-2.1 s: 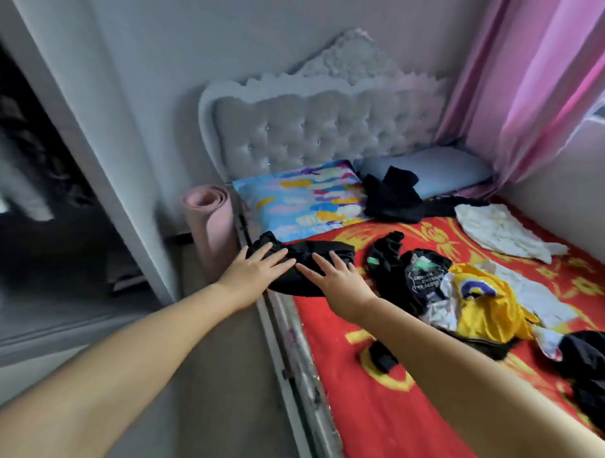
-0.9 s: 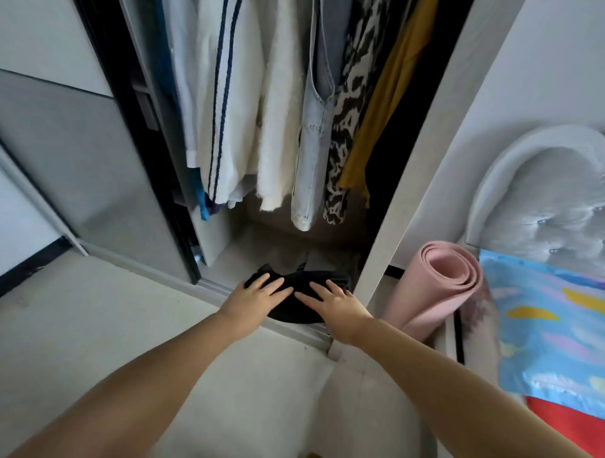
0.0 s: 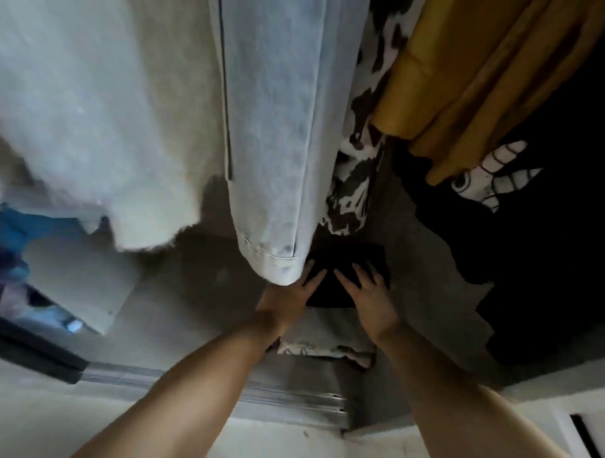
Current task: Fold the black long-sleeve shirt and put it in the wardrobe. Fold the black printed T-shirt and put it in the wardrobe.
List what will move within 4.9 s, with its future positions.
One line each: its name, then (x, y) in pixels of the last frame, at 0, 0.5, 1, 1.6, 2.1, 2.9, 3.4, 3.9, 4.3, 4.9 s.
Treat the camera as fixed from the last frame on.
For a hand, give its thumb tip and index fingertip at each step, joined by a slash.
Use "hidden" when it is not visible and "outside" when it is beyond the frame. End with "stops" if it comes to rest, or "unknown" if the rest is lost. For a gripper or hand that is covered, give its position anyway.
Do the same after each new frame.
folded black garment: (342, 273) (343, 292) (349, 297) (349, 297) (349, 297) hidden hidden hidden hidden hidden
left hand: (294, 294)/(322, 264) (318, 308)/(340, 285) (318, 346)/(335, 312) outside unknown
right hand: (359, 296)/(336, 265) (359, 308)/(355, 283) (356, 336)/(357, 315) outside unknown

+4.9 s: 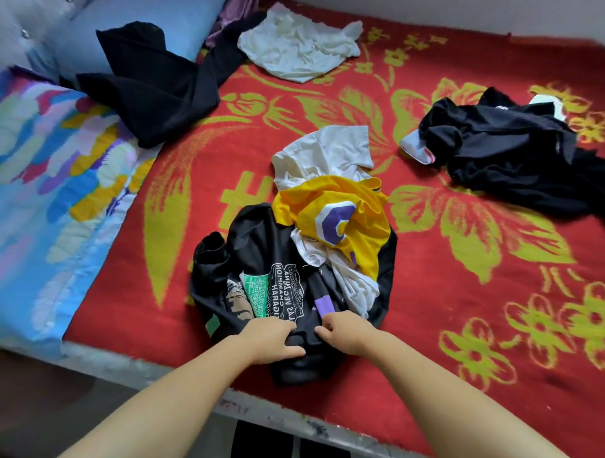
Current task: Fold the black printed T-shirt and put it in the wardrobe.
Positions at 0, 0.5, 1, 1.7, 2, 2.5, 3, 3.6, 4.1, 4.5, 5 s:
black printed long-sleeve shirt: (279, 293) (304, 258) outside (363, 220) (375, 152) (342, 226) (371, 116) (455, 41) outside (416, 109) (336, 291)
white and yellow jersey: (331, 210) (327, 176) (359, 151) stops
left hand: (304, 348)/(287, 335) (306, 221)/(301, 215) outside (522, 146)/(445, 106) (374, 7)/(396, 25) outside outside (309, 104)/(304, 115) unknown
right hand: (314, 326)/(328, 336) (350, 220)/(351, 216) outside outside outside (362, 148)/outside unknown

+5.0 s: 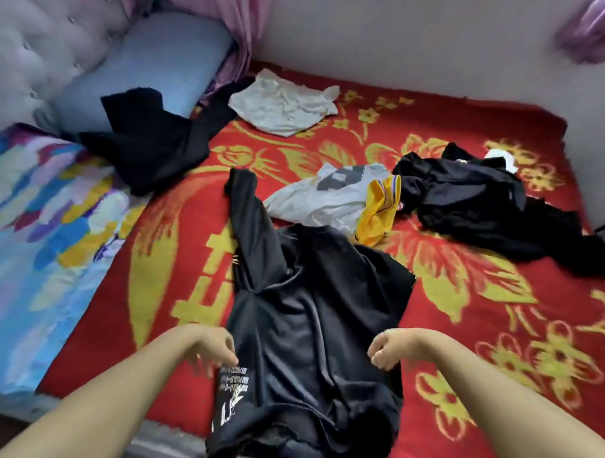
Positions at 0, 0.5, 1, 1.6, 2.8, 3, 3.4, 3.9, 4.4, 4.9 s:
black printed long-sleeve shirt: (312, 335) (311, 306) (293, 303) (294, 288) (333, 292) (329, 297) (329, 281) (309, 273) (305, 283) (343, 302)
left hand: (234, 363)/(230, 362) (259, 274)/(263, 273) (239, 244)/(244, 234) (246, 220)/(249, 223) (277, 389)/(273, 378) (256, 306)/(257, 306) (258, 275)/(249, 272) (216, 284)/(221, 284) (233, 282)/(230, 292) (325, 322)/(316, 314)
right hand: (379, 362)/(373, 364) (347, 253)/(355, 233) (325, 256)/(337, 250) (351, 241)/(355, 250) (395, 407)/(378, 375) (351, 336)/(343, 319) (284, 244)/(277, 247) (237, 211)/(261, 200) (250, 206)/(254, 206) (355, 216)/(356, 209)

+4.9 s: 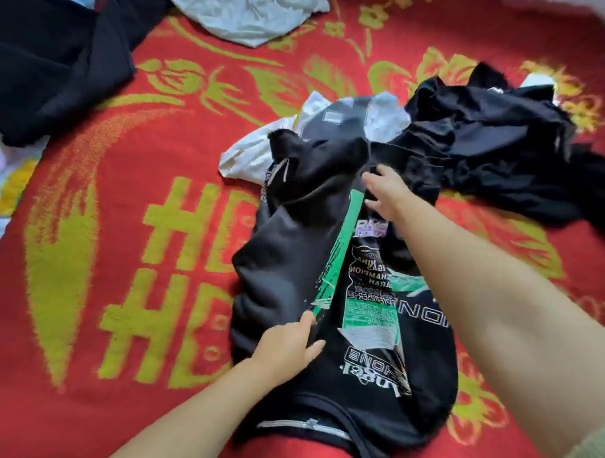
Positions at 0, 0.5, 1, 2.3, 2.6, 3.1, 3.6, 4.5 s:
black printed long-sleeve shirt: (340, 293) (340, 288) (342, 300) (325, 295) (322, 285) (324, 349) (345, 442) (327, 351)
left hand: (320, 332)/(307, 318) (244, 363)/(227, 369) (348, 298)/(340, 272) (290, 370)/(295, 350) (229, 454)/(263, 391) outside outside (251, 329)/(261, 299)
right hand: (361, 178)/(361, 166) (436, 302)/(448, 293) (435, 307)/(435, 308) outside/(354, 397) (377, 439)/(348, 405) outside outside (374, 335)/(382, 304)

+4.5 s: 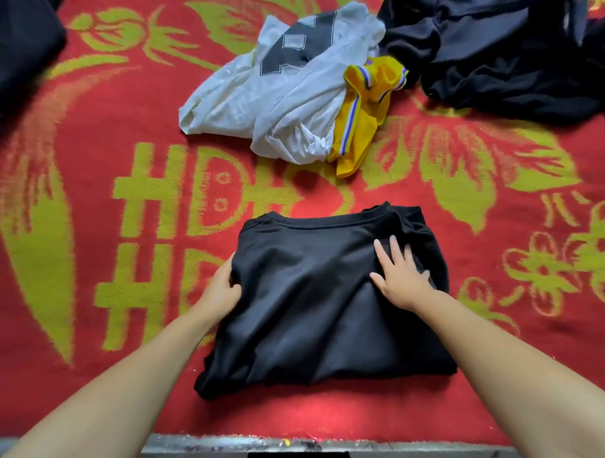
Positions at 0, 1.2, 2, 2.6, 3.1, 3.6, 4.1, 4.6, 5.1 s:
black printed long-sleeve shirt: (326, 297) (320, 296) (311, 288) (317, 283) (319, 287) (325, 297) (327, 293) (325, 291) (405, 309)
left hand: (243, 286)/(249, 256) (230, 239)/(236, 240) (220, 207)/(227, 207) (218, 239)/(217, 247) (264, 331)/(250, 301) (261, 299)/(251, 265) (252, 260)/(233, 226) (235, 226)/(227, 225) (467, 231)/(463, 227)
right hand: (371, 274)/(377, 242) (275, 253)/(255, 219) (281, 219)/(288, 190) (389, 271)/(401, 243) (377, 324)/(378, 292) (295, 296)/(293, 261) (266, 309)/(274, 265) (219, 351)/(212, 341) (461, 387)/(466, 375)

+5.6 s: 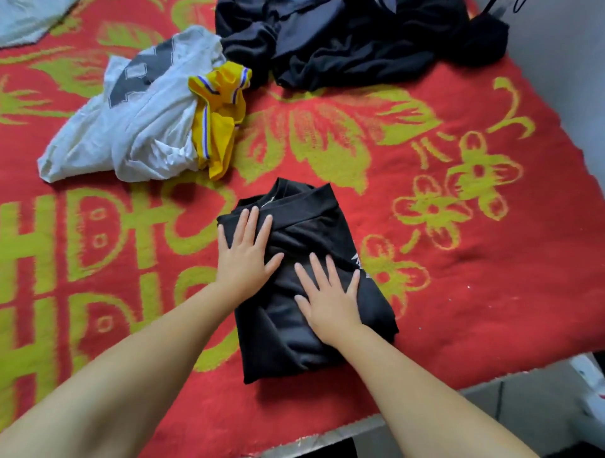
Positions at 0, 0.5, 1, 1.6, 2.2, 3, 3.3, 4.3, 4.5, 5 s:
black printed long-sleeve shirt: (301, 283) (302, 278) (296, 270) (305, 302) (301, 304) (303, 308) (304, 310) (239, 232) (60, 233) hidden
left hand: (280, 252)/(267, 215) (287, 313)/(279, 270) (263, 343)/(285, 303) (251, 272)/(259, 248) (292, 306)/(283, 280) (297, 315)/(289, 283) (270, 321)/(263, 291) (201, 273)/(199, 218) (23, 334)/outside unknown
right hand: (296, 295)/(297, 261) (329, 335)/(317, 296) (341, 318)/(309, 298) (347, 257)/(330, 233) (308, 291)/(304, 262) (297, 305)/(300, 274) (334, 321)/(324, 282) (286, 242)/(245, 203) (144, 240)/(43, 192) unknown

